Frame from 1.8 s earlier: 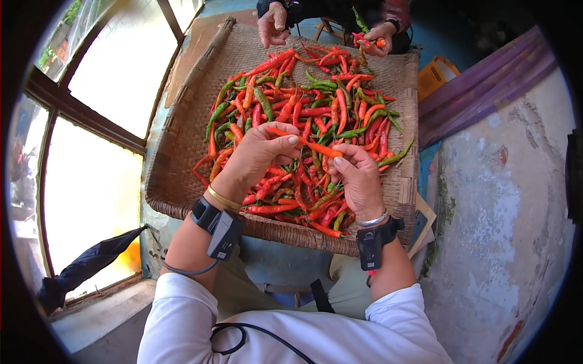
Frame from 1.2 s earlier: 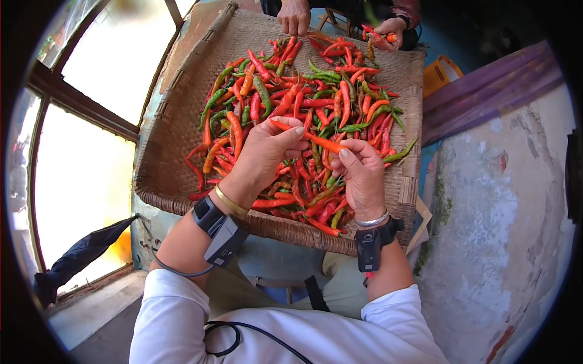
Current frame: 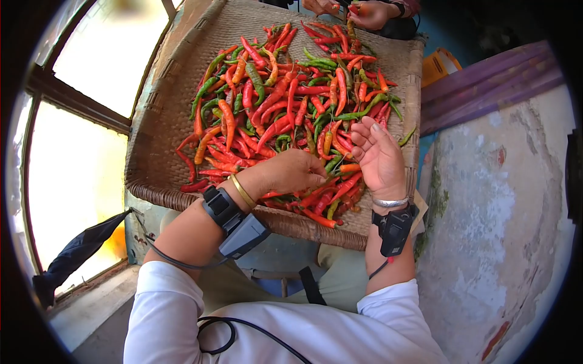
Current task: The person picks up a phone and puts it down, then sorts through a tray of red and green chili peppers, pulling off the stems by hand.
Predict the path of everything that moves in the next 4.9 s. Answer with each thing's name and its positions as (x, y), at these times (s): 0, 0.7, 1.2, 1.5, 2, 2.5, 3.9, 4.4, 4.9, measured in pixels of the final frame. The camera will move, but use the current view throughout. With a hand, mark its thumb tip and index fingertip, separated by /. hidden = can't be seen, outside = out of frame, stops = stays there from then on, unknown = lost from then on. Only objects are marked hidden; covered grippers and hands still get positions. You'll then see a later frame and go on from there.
red chili pepper: hidden hidden hidden hidden hidden hidden (333, 150) (329, 142) (351, 145)
left hand: (321, 178)/(322, 174) (321, 167)/(323, 164) (318, 185)/(321, 170) (280, 123)/(280, 117) (257, 143)/(259, 135) (275, 155)/(280, 144) (311, 177)/(308, 167) (307, 165)/(306, 163) (305, 165)/(304, 164)
right hand: (375, 128)/(365, 121) (372, 143)/(361, 138) (351, 158)/(346, 166) (413, 135)/(401, 126) (374, 145)/(361, 138) (351, 149)/(340, 144) (326, 148)/(317, 153) (346, 144)/(337, 149) (380, 130)/(366, 126)

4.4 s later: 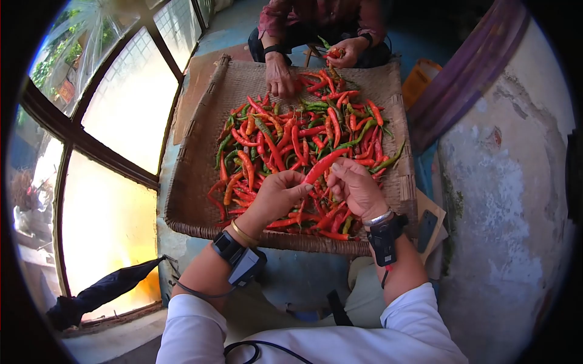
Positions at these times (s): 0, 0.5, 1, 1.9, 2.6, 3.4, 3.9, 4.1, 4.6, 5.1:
red chili pepper: (322, 165) (342, 164) (359, 163) (359, 163) hidden hidden hidden hidden hidden hidden
curved orange chili pepper: hidden hidden hidden (336, 189) (357, 140) stops
left hand: (310, 186)/(310, 186) (311, 188)/(311, 188) (339, 211)/(336, 207) (340, 198)/(341, 188) (325, 186)/(325, 190) (324, 193)/(325, 194) (326, 191)/(326, 191) (326, 185)/(327, 179) (352, 230)/(377, 220) (334, 209)/(339, 179)
right hand: (337, 163)/(331, 169) (364, 147)/(354, 148) (350, 186)/(347, 180) (346, 186)/(336, 178) (382, 151)/(373, 149) (350, 193)/(359, 190) (347, 186)/(353, 188) (343, 183)/(348, 186) (335, 185)/(342, 194) (336, 196)/(337, 206)

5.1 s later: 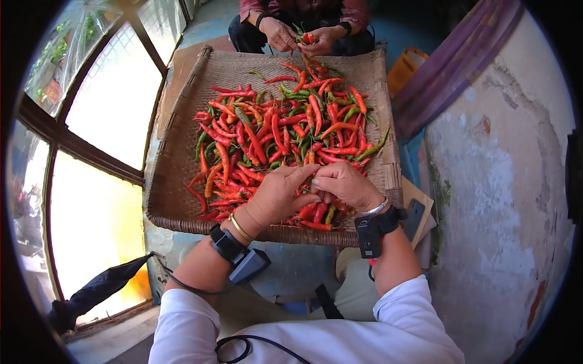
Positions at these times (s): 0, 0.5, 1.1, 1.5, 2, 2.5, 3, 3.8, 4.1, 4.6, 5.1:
orange chili pepper: hidden hidden hidden (222, 153) (250, 150) (294, 179) (343, 111) (343, 111) (343, 111) (343, 111) hidden
red chili pepper: hidden hidden hidden hidden hidden hidden (239, 131) (291, 178) (278, 162) (282, 163) hidden
left hand: (314, 199)/(318, 167) (290, 159)/(295, 160) (248, 138)/(252, 138) (232, 165)/(217, 165) (250, 163)/(242, 175) (274, 183)/(271, 186) (235, 150)/(238, 135) (280, 147)/(281, 155) (261, 135)/(262, 145) (278, 149)/(284, 152) (264, 159)/(262, 158)
right hand: (316, 184)/(317, 195) (371, 135)/(363, 148) (348, 146)/(335, 146) (341, 149)/(331, 149) (322, 156)/(312, 159) (312, 160)/(308, 165) (333, 147)/(321, 146) (296, 174)/(286, 180) (294, 173)/(282, 182) (297, 175)/(286, 183) (329, 147)/(315, 149)

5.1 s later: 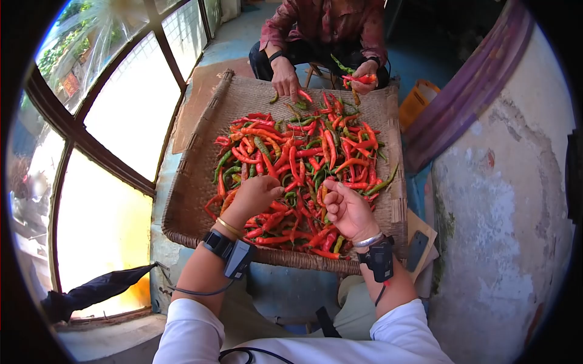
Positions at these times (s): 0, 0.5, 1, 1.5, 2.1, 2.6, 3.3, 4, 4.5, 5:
red chili pepper: hidden hidden (281, 204) (307, 195) hidden hidden hidden hidden hidden hidden
long orange-red chili pepper: hidden hidden hidden hidden hidden hidden (302, 200) (300, 206) (322, 218) (317, 195)
left hand: (282, 189)/(280, 188) (264, 204)/(263, 200) (270, 202)/(267, 200) (293, 204)/(294, 204) (279, 215)/(277, 210) (284, 203)/(284, 195) (296, 184)/(295, 185) (283, 170)/(285, 176) (309, 194)/(311, 200) (304, 181)/(308, 188)
right hand: (343, 183)/(330, 183) (337, 190)/(326, 190) (335, 190)/(325, 190) (324, 195)/(315, 197) (351, 173)/(343, 170) (334, 187)/(326, 185) (314, 201)/(306, 197) (323, 190)/(313, 186) (316, 202)/(307, 216) (326, 218)/(320, 226)

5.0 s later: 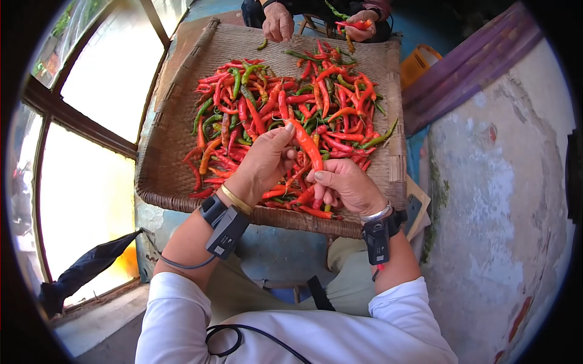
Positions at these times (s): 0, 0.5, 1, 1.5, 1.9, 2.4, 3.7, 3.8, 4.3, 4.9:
long orange-red chili pepper: (307, 146) (307, 116) (315, 107) stops
slender orange-red chili pepper: (316, 212) (316, 212) (326, 215) (321, 166) (328, 160) (321, 136) (293, 88) stops
long red chili pepper: hidden hidden hidden hidden hidden hidden (334, 149) (322, 136) (326, 144) (327, 96)
left hand: (293, 127)/(298, 136) (311, 127)/(315, 131) (323, 216)/(331, 213) (329, 162)/(329, 162) (325, 169)/(324, 170) (299, 153)/(295, 158) (311, 126)/(314, 140) (303, 118)/(308, 131) (322, 143)/(322, 151) (314, 111)/(320, 113)
right hand: (318, 171)/(312, 180) (378, 138)/(364, 148) (379, 142)/(366, 147) (357, 144)/(347, 145) (335, 144)/(331, 147) (360, 127)/(348, 127) (350, 138)/(335, 139) (339, 145)/(325, 150) (337, 146)/(323, 157) (368, 139)/(356, 138)

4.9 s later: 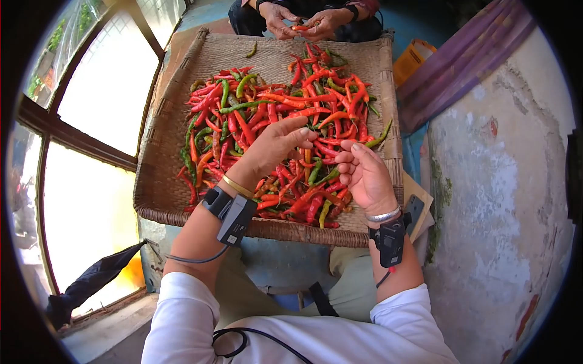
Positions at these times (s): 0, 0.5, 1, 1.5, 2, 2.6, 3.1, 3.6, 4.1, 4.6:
brownish-orange chili pepper: hidden hidden (315, 169) (300, 155) (301, 151) hidden hidden hidden hidden hidden
green chili pepper: hidden hidden hidden hidden hidden hidden hidden hidden (330, 180) (313, 148)
left hand: (299, 120)/(307, 121) (315, 204)/(321, 196) (303, 171)/(300, 168) (287, 135)/(289, 143) (306, 158)/(311, 158) (289, 117)/(288, 110) (302, 199)/(299, 192) (312, 198)/(303, 194) (312, 202)/(322, 197) (295, 129)/(303, 132)
right hand: (358, 145)/(346, 145) (351, 148)/(340, 146) (344, 146)/(337, 143) (313, 165)/(307, 156) (315, 168)/(309, 171) (347, 147)/(338, 145) (344, 148)/(335, 147) (341, 143)/(332, 144) (349, 133)/(339, 133) (319, 152)/(313, 147)

